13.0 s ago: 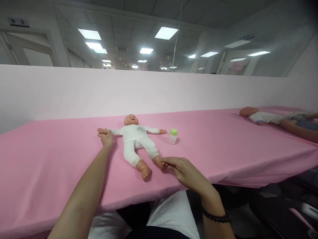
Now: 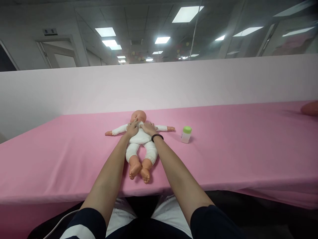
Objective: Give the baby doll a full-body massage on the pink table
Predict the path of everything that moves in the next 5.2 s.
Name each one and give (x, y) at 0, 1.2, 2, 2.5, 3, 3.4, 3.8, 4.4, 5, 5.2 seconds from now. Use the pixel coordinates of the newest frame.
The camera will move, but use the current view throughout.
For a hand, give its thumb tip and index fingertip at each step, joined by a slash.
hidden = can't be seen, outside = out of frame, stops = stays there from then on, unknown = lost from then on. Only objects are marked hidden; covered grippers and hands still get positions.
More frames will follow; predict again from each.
left hand: (136, 127)/(141, 120) (136, 127)/(138, 125) (138, 131)/(139, 131) unknown
right hand: (141, 125)/(142, 125) (142, 126)/(141, 127) (142, 129)/(140, 130) (140, 131)/(139, 132) (138, 133)/(141, 135) (143, 136)/(143, 135) (142, 136)/(142, 135) (142, 135)/(142, 134) (143, 137)/(143, 137) (142, 134)/(142, 134)

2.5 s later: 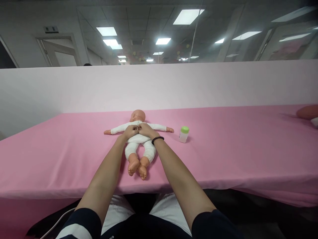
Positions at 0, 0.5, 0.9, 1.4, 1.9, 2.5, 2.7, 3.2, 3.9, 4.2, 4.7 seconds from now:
right hand: (139, 131)/(139, 131) (138, 133)/(140, 135) (142, 136)/(142, 135) (141, 136)/(141, 135) (141, 134)/(141, 133) (142, 137)/(142, 136) (142, 134)/(141, 134) (142, 132)/(141, 134) (143, 128)/(141, 128) (139, 129)/(139, 128) (140, 127)/(140, 126)

